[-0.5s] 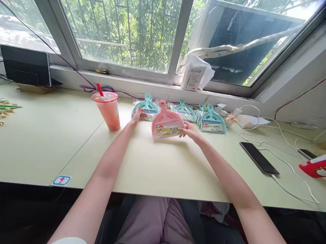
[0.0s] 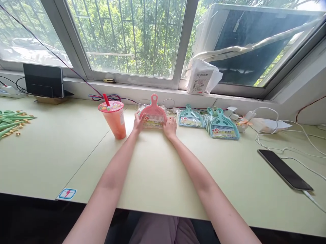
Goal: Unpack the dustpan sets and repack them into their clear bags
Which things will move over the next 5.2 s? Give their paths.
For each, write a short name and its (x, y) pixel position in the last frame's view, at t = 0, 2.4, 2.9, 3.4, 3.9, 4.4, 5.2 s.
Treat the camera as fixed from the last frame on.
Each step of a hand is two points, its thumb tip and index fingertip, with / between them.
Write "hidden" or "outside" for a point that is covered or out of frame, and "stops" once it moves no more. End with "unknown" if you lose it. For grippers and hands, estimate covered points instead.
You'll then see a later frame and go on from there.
left hand: (145, 113)/(140, 111) (140, 115)/(135, 110) (145, 117)/(146, 121) (146, 120)/(144, 119) (152, 122)/(151, 120) (153, 122)/(154, 122) (159, 135)/(159, 136)
right hand: (163, 122)/(166, 120) (157, 125)/(153, 121) (157, 124)/(153, 121) (156, 124)/(153, 121) (157, 124)/(153, 123) (202, 126)/(201, 121) (177, 132)/(179, 129)

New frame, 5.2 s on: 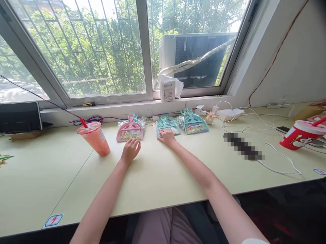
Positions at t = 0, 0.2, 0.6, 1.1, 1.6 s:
teal dustpan and brush set: (167, 127) (167, 140) (173, 147) (172, 141) (163, 133)
left hand: (140, 144)/(141, 144) (144, 141)/(141, 139) (164, 142)/(161, 141) (165, 141)/(161, 143) (159, 140)/(160, 134)
right hand: (158, 138)/(159, 135) (158, 153)/(160, 150) (160, 155)/(162, 154) (160, 156)/(164, 155) (174, 136)/(174, 138)

